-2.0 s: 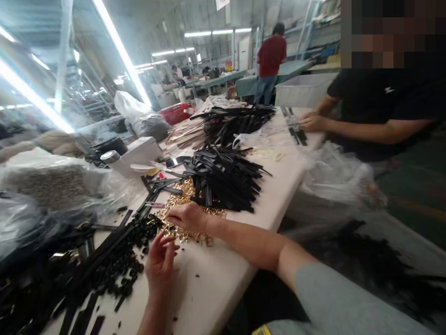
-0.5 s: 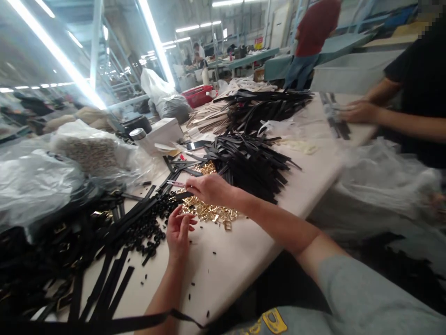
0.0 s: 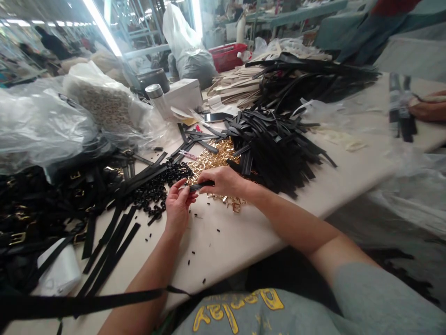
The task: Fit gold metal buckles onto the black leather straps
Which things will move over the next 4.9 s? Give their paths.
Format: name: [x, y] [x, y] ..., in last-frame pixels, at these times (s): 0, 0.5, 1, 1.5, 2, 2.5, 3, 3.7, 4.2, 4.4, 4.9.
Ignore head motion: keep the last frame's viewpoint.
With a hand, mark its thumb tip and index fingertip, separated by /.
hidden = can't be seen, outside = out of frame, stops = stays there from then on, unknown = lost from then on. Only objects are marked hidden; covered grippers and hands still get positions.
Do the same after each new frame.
black leather strap: [203, 184] [199, 186] [205, 185] [203, 187] [206, 187] [201, 181] [196, 191] [204, 186] [203, 184] [202, 183] [201, 180]
small black keeper loop: [190, 190] [186, 189] [193, 188] [196, 191] [197, 191] [197, 198] [187, 193] [194, 190] [189, 190] [187, 191] [182, 191]
left hand: [188, 186]/[185, 181] [189, 188]/[184, 181] [192, 190]/[188, 180] [201, 192]/[198, 186] [199, 193]/[198, 192] [199, 198]/[196, 195] [190, 191]/[187, 192] [191, 189]/[194, 197] unknown
right hand: [199, 190]/[198, 184] [200, 190]/[200, 185] [201, 191]/[201, 186] [203, 188]/[203, 188] [202, 190]/[203, 190] [207, 181]/[209, 179] [202, 189]/[205, 186] [200, 190]/[203, 188] [206, 180]/[206, 185] unknown

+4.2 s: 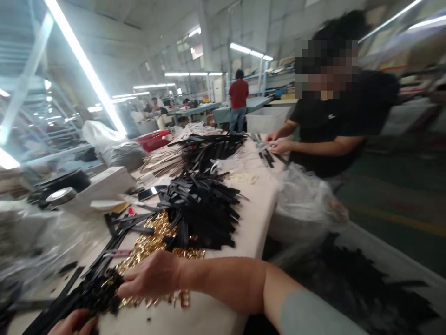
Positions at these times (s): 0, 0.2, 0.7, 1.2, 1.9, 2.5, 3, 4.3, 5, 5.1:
black leather strap: [127, 292] [126, 291] [125, 288] [123, 302] [123, 309] [120, 305] [126, 305] [129, 288] [130, 273] [130, 274]
small black keeper loop: [104, 319] [101, 322] [91, 329] [106, 318] [108, 324] [108, 318] [111, 320] hidden hidden hidden

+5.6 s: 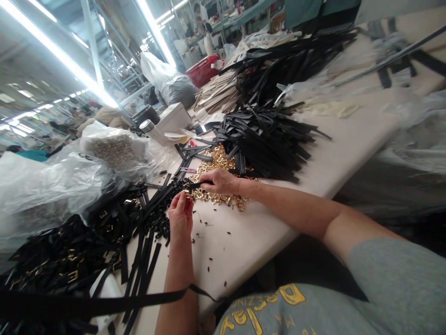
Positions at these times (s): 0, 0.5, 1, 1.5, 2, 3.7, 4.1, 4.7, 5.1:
black leather strap: [202, 182] [202, 190] [202, 186] [201, 190] [203, 188] hidden [208, 191] [211, 186] [208, 191]
gold metal buckle: [187, 194] [187, 193] [188, 192] [189, 192] [192, 192] hidden [197, 200] [196, 197] [199, 195]

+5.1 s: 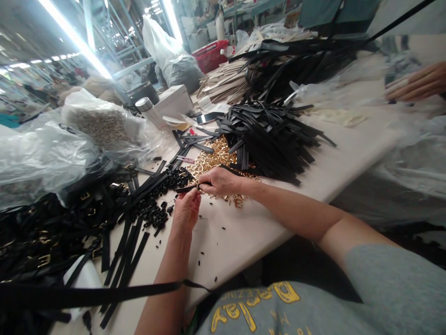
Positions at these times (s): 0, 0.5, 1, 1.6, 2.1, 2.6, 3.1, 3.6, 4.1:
gold metal buckle: [198, 187] [197, 187] [195, 187] [195, 187] [196, 190] [196, 187] [197, 189] [202, 195] [195, 192]
left hand: [196, 187]/[191, 185] [197, 187]/[192, 188] [194, 188]/[191, 187] [195, 187]/[192, 188] [196, 189]/[193, 189] [198, 188]/[192, 189] [195, 192]/[196, 182] [202, 194]/[199, 194] [195, 189]/[196, 192]

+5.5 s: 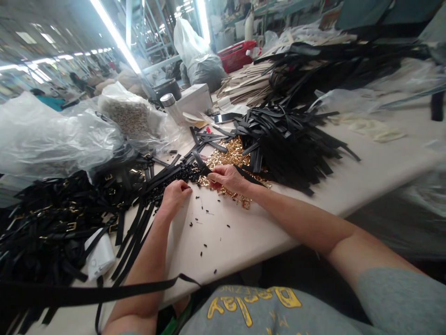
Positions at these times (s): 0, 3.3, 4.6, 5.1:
small black keeper loop: [189, 189] [205, 187] [201, 183] [200, 184]
left hand: [191, 190]/[189, 192] [203, 189]/[201, 186] [201, 182]/[197, 182] [202, 181]/[198, 183]
right hand: [206, 176]/[211, 182] [206, 185]/[204, 180] stops

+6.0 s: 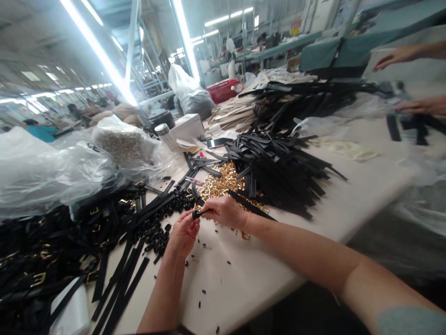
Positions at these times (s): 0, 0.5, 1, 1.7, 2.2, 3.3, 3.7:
right hand: [201, 215]/[202, 212] [201, 215]/[203, 213] [203, 214]/[202, 213] [200, 216]/[194, 197] [203, 219]/[194, 206] [199, 216]/[192, 200] [203, 216]/[198, 218]

